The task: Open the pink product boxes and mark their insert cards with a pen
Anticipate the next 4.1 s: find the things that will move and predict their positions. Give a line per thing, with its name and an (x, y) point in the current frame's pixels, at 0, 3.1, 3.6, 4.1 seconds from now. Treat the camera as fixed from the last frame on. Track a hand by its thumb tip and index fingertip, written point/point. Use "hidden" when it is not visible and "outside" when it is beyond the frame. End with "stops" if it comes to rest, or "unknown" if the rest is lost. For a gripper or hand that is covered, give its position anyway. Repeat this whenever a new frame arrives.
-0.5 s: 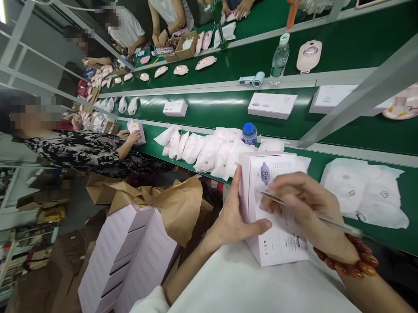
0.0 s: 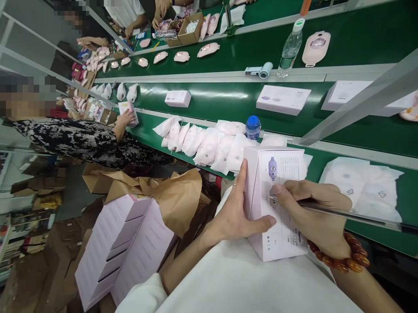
pink product box: (276, 203) (204, 102) stops
pink product box: hidden (132, 212) (144, 218) (139, 213)
left hand: (278, 224)/(242, 158) (140, 203)/(126, 209) (152, 219)/(137, 225) (155, 220)/(127, 220)

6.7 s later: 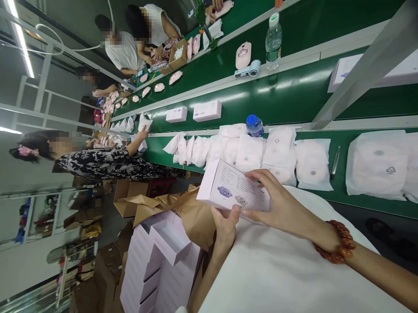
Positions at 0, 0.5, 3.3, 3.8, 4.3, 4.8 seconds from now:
pen: (336, 162) (336, 162) hidden hidden hidden (373, 209)
pink product box: (234, 188) (233, 193) (263, 204) (277, 203) (281, 202) (291, 209)
left hand: (236, 203)/(219, 187) (236, 211)/(222, 184) (231, 190)/(247, 167) (254, 212)/(232, 163) (264, 214)/(235, 164) (292, 231)/(241, 166)
right hand: (238, 209)/(243, 179) (246, 213)/(245, 182) unknown

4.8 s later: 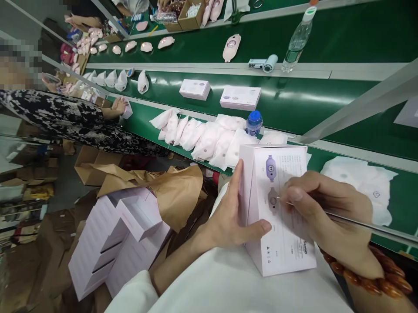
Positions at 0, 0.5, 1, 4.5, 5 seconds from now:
pen: (346, 220) (347, 220) (342, 219) (316, 172) (316, 172)
pink product box: (278, 209) (279, 207) (279, 205) (188, 115) (188, 115)
pink product box: (139, 214) (139, 214) (139, 214) (224, 202) (223, 205)
left hand: (274, 228)/(238, 158) (285, 241)/(244, 159) (286, 240)/(243, 159) unknown
right hand: (275, 192)/(287, 209) (274, 194)/(310, 223) (273, 195)/(310, 225) (245, 164)/(236, 169) (243, 168)/(236, 175)

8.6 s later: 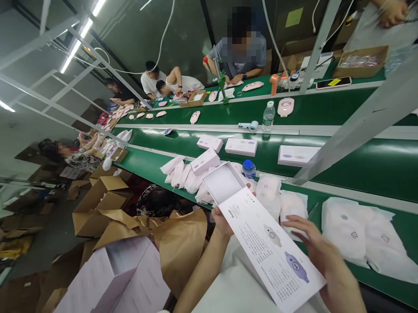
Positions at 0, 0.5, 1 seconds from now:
pink product box: (261, 239) (246, 221) (250, 235)
left hand: (219, 207)/(246, 190) (224, 211)/(247, 214) (234, 231)/(229, 198)
right hand: (307, 239)/(290, 236) (301, 208)/(295, 213) unknown

